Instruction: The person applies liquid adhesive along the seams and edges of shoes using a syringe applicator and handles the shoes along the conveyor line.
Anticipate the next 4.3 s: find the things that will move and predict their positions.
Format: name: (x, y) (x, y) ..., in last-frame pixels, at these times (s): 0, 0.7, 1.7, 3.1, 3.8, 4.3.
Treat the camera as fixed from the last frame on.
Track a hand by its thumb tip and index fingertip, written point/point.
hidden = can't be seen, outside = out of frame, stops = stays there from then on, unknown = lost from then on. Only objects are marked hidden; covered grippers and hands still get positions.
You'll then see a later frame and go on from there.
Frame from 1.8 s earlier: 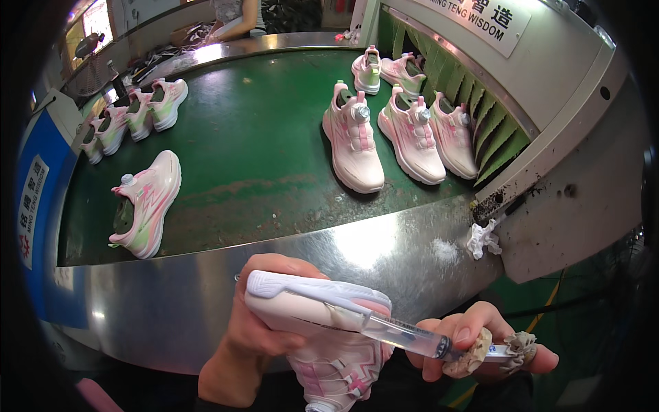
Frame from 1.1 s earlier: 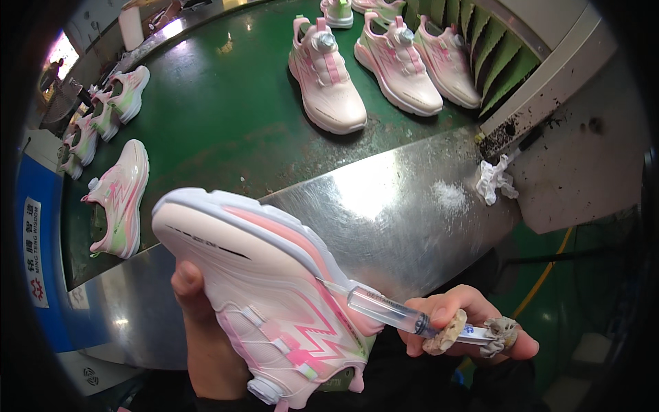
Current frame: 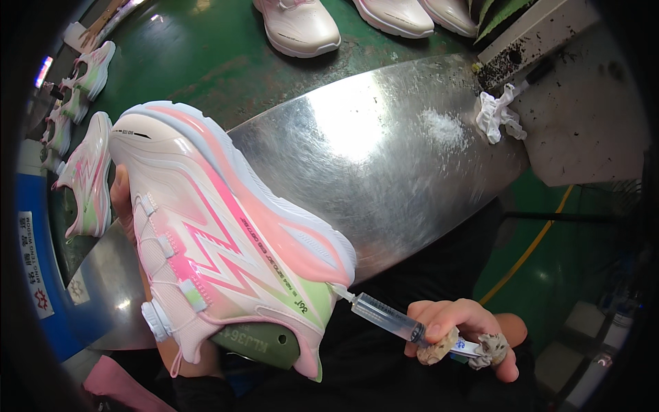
pink and white sneaker: (227, 242) (203, 250) (225, 289) (320, 273) (329, 239) (317, 224)
clear syringe with padded plunger: (417, 332) (404, 308) (379, 320) (503, 378) (466, 370) (449, 361)
left hand: (108, 185)/(140, 146) (128, 287)/(114, 237) (223, 379)/(218, 331) (399, 324)/(399, 253) (394, 300)/(409, 255) (393, 291)/(417, 247)
right hand: (524, 374)/(430, 338) (488, 370)/(404, 312) (442, 409)/(375, 322) unknown

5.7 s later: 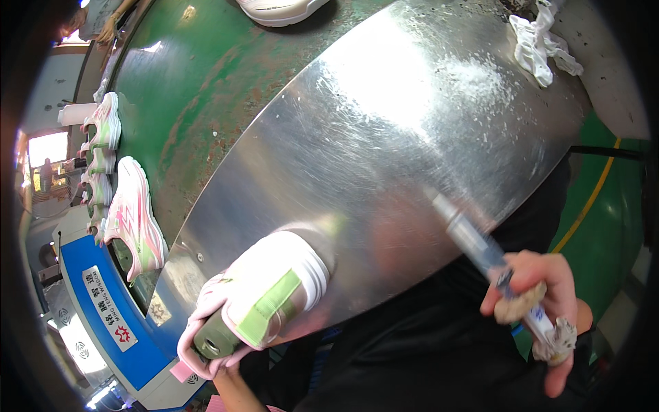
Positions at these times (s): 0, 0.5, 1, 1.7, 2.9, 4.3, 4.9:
pink and white sneaker: (257, 299) (260, 312) (262, 317) (269, 303) (287, 237) outside outside
pink and white sneaker: (134, 219) (134, 219) (134, 219) (134, 219) (134, 219) (134, 219) (193, 197)
clear syringe with padded plunger: (499, 276) (402, 323) (383, 322) (582, 249) (502, 159) (469, 152) (516, 171)
left hand: (206, 347)/(191, 319) (225, 364)/(192, 329) (227, 352)/(195, 329) (214, 352)/(194, 327) (279, 370)/(274, 296) (147, 218)/(130, 208) (155, 264)/(158, 226)
right hand: (548, 389)/(513, 272) (554, 372)/(404, 326) (532, 387)/(383, 327) (537, 401)/(540, 255) (458, 276)/(496, 146) (422, 246)/(451, 132) (479, 276)/(495, 142)

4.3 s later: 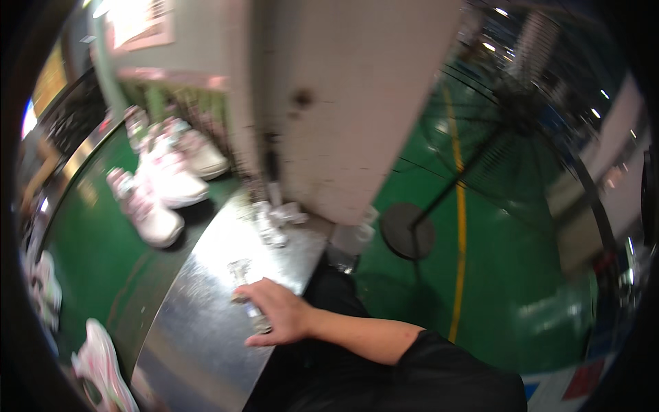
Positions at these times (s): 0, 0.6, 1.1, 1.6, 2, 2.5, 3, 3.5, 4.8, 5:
pink and white sneaker: (103, 369) (135, 355) (124, 353) (172, 393) (168, 401) (169, 405) (164, 406) (156, 396) (181, 381) (181, 383)
clear syringe with padded plunger: (248, 296) (268, 293) (254, 312) (214, 366) (188, 393) (178, 402) (173, 399) (189, 387) (263, 387) (273, 385)
left hand: (100, 372)/(83, 362) (118, 396)/(114, 373) (133, 356)/(127, 320) (155, 394)/(132, 353) (179, 410)/(136, 369) outside/(138, 375) (174, 410)/(133, 369) (152, 404)/(128, 361) (114, 367)/(124, 345) (112, 364)/(121, 344)
right hand: (248, 343)/(237, 291) (273, 342)/(258, 286) (280, 361)/(248, 302) (336, 367)/(187, 357) (226, 378)/(167, 385) (207, 410)/(158, 397) outside/(158, 398) (241, 403)/(180, 384) (329, 393)/(263, 386) (342, 386)/(274, 384)

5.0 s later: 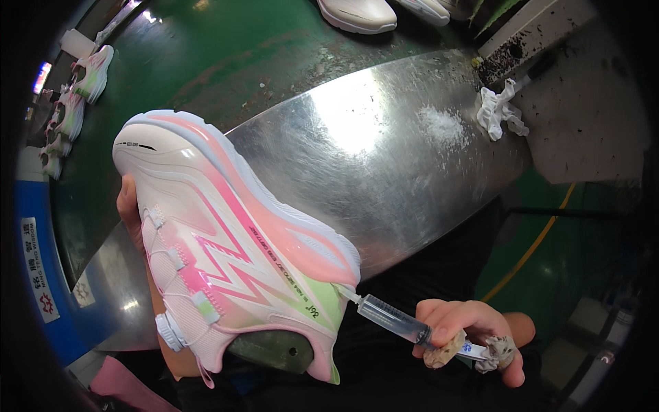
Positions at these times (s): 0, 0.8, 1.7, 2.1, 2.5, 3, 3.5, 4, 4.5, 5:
pink and white sneaker: (235, 247) (226, 255) (236, 283) (271, 277) (291, 280) (340, 270) (351, 253) (350, 220) (338, 217) (236, 263)
clear syringe with padded plunger: (422, 334) (415, 305) (383, 316) (380, 348) (438, 382) (501, 383) (478, 376) (459, 362) (453, 356) (468, 255)
left hand: (124, 179)/(162, 147) (143, 263)/(143, 228) (187, 351)/(187, 314) (266, 367)/(276, 325) (319, 345)/(345, 309) (404, 310)/(405, 259) (407, 302)/(407, 218) (407, 283)/(435, 246) (401, 281)/(425, 242) (185, 346)/(184, 302)
right hand: (526, 379)/(432, 337) (489, 368)/(414, 310) (436, 402)/(383, 323) outside/(380, 362) outside/(438, 388) unknown

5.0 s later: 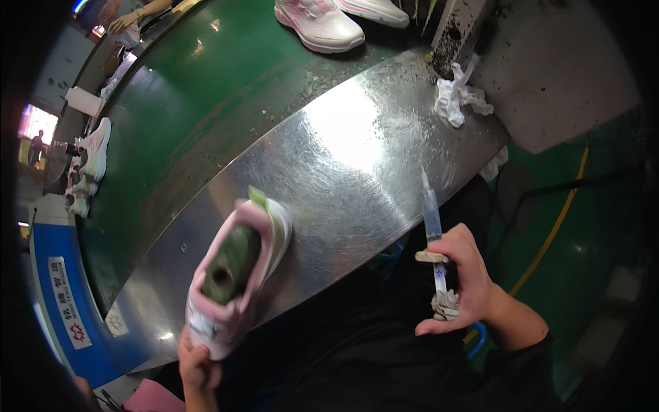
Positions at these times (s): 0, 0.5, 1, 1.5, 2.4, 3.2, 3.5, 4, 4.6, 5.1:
pink and white sneaker: (237, 273) (222, 264) (215, 275) (218, 268) (234, 275) (292, 31) stops
clear syringe with padded plunger: (435, 242) (371, 224) (319, 204) (317, 202) (402, 150) (389, 167) (417, 196) (427, 187) (476, 154) (409, 121)
left hand: (199, 347)/(201, 314) (144, 276)/(167, 250) (162, 301)/(148, 274) (194, 293)/(161, 289) (199, 342)/(205, 321) (246, 192)/(257, 178) (263, 195)/(273, 190) (299, 198)/(301, 187) (326, 182)/(314, 168) (346, 177)/(313, 144)
right hand: (416, 330)/(433, 248) (372, 340)/(372, 220) (343, 335)/(320, 200) (334, 330)/(318, 195) (371, 253)/(394, 154) (366, 243)/(383, 162) (407, 257)/(404, 185) (432, 264)/(427, 189) (472, 166)/(460, 140) (407, 160)/(407, 96)

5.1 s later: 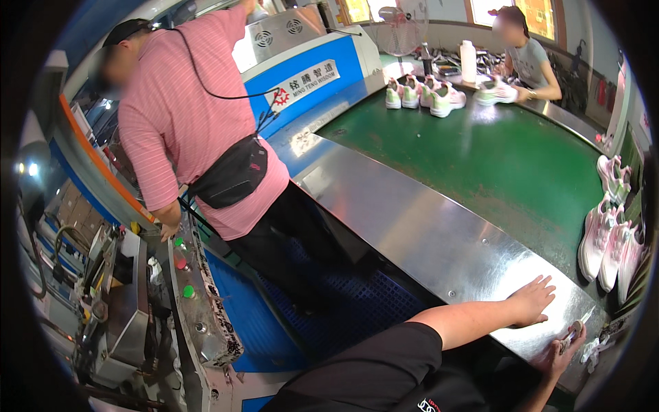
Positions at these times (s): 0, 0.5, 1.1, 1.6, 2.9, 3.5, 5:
clear syringe with padded plunger: (573, 333) (568, 335) (562, 323) (563, 334) (568, 365) (573, 348) (558, 325)
left hand: (543, 320)/(550, 293) (540, 328)/(548, 300) (517, 224)/(521, 207) (532, 262)/(531, 266) (536, 266)/(537, 268) (534, 271)/(537, 269) (523, 273)/(524, 270)
right hand: (558, 344)/(581, 323) (547, 342)/(578, 322) (534, 329)/(566, 317) (531, 343)/(565, 330) (576, 395)/(574, 364) (583, 378)/(579, 346) (527, 336)/(560, 320)

